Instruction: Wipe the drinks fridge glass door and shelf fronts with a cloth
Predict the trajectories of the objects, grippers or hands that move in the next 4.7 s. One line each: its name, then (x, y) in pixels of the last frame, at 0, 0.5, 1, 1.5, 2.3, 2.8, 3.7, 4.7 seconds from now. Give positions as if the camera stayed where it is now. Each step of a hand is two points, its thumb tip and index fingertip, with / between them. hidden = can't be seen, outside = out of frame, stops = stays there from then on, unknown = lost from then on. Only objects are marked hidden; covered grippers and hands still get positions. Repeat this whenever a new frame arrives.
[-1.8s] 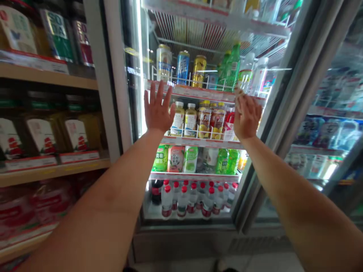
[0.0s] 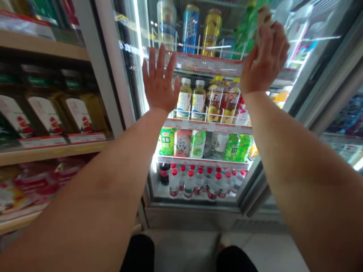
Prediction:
beige patterned cleaning cloth: (264, 21) (262, 35) (244, 35) (245, 36) (246, 39) (261, 40) (250, 40) (253, 41)
left hand: (178, 81)/(174, 55) (175, 80)/(167, 52) (176, 83)/(172, 59) stops
right hand: (256, 46)/(263, 28) (258, 48)/(266, 28) (238, 63)/(244, 33) (252, 48)/(255, 27) (244, 56)/(249, 33) (252, 54)/(261, 29) (247, 55)/(250, 35) (249, 54)/(254, 36)

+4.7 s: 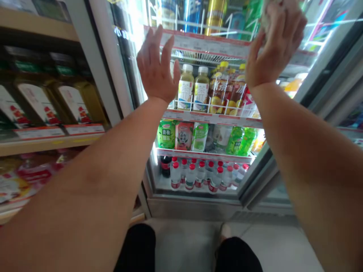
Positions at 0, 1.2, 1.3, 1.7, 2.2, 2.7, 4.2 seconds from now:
beige patterned cleaning cloth: (269, 12) (260, 19) (255, 21) (270, 15) (274, 5) (205, 22) (207, 24)
right hand: (262, 29)/(270, 5) (248, 45)/(261, 11) (244, 49)/(254, 16) (262, 37)/(272, 9) (263, 39)/(275, 10) (211, 54)/(206, 29) (210, 54)/(205, 31)

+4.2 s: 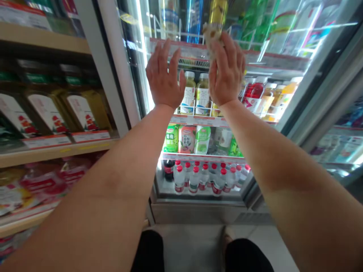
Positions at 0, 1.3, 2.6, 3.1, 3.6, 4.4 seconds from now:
beige patterned cleaning cloth: (212, 38) (193, 58) (296, 30) (265, 48) (284, 43) (300, 45)
right hand: (215, 63)/(209, 43) (204, 78)/(193, 60) (284, 50)/(295, 25) (266, 74)/(266, 53) (283, 67)/(282, 49) (290, 68)/(301, 48)

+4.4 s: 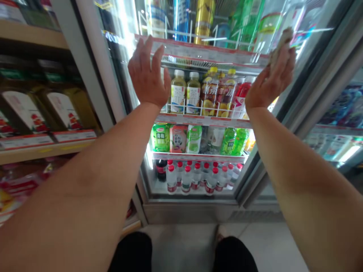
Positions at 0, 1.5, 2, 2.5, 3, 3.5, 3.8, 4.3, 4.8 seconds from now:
beige patterned cleaning cloth: (282, 45) (224, 38) (161, 59) (243, 61) (282, 75) (175, 87) (168, 52) (177, 65) (180, 57)
left hand: (172, 71)/(163, 47) (171, 71)/(163, 49) (167, 68)/(158, 37) (168, 73)/(165, 48) (164, 74)/(167, 43) (165, 71)/(164, 46) (174, 73)/(166, 44) (169, 72)/(168, 66) (178, 71)/(177, 59)
right hand: (273, 67)/(284, 48) (232, 65)/(225, 43) (171, 74)/(154, 42) (245, 80)/(243, 61) (269, 90)/(280, 69) (184, 103)/(173, 83) (180, 76)/(171, 32) (221, 94)/(224, 73) (224, 96)/(224, 77)

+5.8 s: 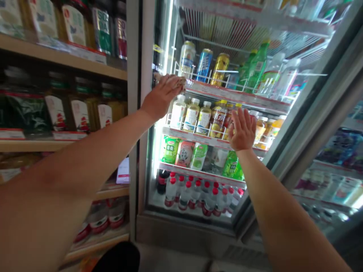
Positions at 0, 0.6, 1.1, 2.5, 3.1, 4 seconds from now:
beige patterned cleaning cloth: (172, 81) (164, 100) (210, 121) (214, 109) (221, 127) (218, 127)
left hand: (175, 99)/(185, 93) (171, 115)/(179, 108) (208, 131)/(218, 128) (208, 124)/(222, 115) (217, 141)/(229, 134) (218, 143)/(226, 130)

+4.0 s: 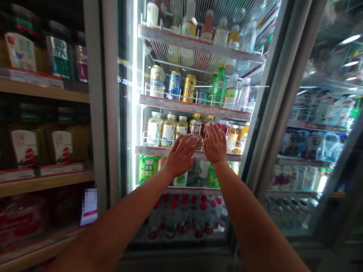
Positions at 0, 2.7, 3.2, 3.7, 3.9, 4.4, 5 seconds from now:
beige patterned cleaning cloth: (193, 141) (194, 151) (201, 143) (211, 140) (191, 165) (193, 157) (213, 144)
right hand: (207, 139)/(207, 126) (195, 162)/(188, 152) (204, 152)/(199, 142) (209, 153)/(208, 141) (193, 172)/(186, 162) (193, 166)/(186, 157) (212, 156)/(210, 145)

